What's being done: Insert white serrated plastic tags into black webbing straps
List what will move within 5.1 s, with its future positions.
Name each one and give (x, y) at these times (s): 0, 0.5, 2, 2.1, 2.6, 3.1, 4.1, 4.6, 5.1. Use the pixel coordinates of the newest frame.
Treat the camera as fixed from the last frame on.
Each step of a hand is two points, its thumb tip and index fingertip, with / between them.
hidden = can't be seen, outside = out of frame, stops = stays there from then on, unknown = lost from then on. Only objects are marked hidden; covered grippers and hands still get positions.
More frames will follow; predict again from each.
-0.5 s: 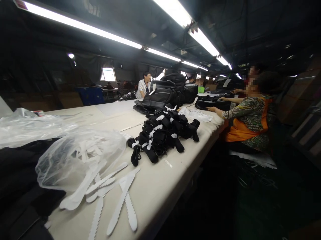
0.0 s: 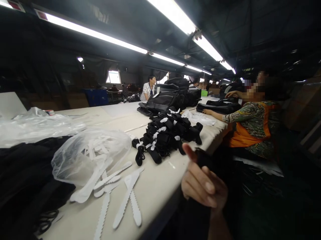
black webbing strap: (202, 175) outside outside outside outside outside outside (93, 231) (54, 215)
right hand: (206, 171)/(191, 144) (182, 196)/(169, 191) outside outside outside (147, 223)/(147, 236) (150, 221)/(150, 207) (149, 226)/(143, 218) (114, 208)/(124, 212)

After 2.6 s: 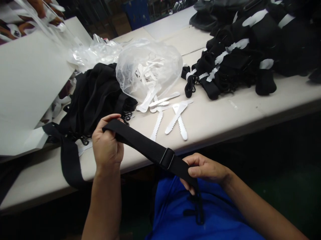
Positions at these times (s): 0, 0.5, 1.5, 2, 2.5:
black webbing strap: (153, 152) (161, 144) (193, 157) (153, 129) (128, 112)
left hand: (122, 123)/(118, 116) (133, 140)/(133, 135) (204, 180)/(196, 148) unknown
right hand: (190, 172)/(186, 180) (195, 142)/(194, 148) (206, 143)/(208, 133) (210, 148)/(202, 139) (167, 120)/(176, 127)

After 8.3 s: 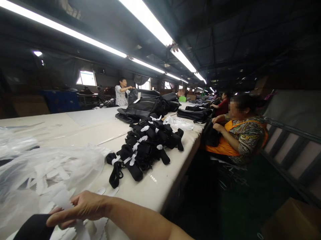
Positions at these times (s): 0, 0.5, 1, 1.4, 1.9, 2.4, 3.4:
white serrated plastic tag: hidden hidden (64, 213) (55, 213) outside outside outside

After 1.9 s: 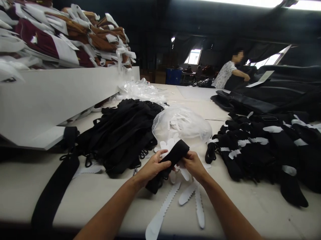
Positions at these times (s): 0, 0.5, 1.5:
black webbing strap: (168, 165) (163, 160) (164, 164)
white serrated plastic tag: (184, 171) (172, 161) (165, 160)
left hand: (172, 161)/(170, 152) (168, 153)/(168, 151) (165, 156)/(168, 156)
right hand: (175, 156)/(177, 164) (173, 156)/(175, 155) (169, 161)/(162, 160)

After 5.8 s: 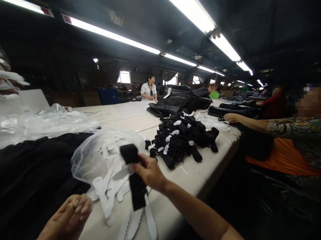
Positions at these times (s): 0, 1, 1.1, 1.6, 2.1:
black webbing strap: hidden hidden hidden (50, 211) (74, 234)
left hand: (80, 203)/(73, 208) (70, 199)/(71, 205) (67, 198)/(73, 206) (85, 201)/(82, 205) outside
right hand: (128, 166)/(127, 162) (74, 198)/(73, 197) (54, 206)/(44, 202) (52, 195)/(41, 201) (110, 188)/(114, 178)

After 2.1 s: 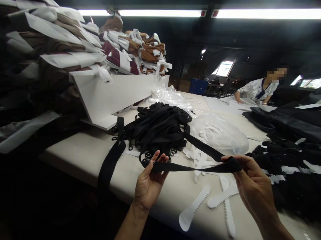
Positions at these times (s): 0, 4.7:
black webbing strap: (201, 167) outside
left hand: (154, 161)/(158, 153) (191, 204)/(198, 200)
right hand: (232, 163)/(230, 157) outside

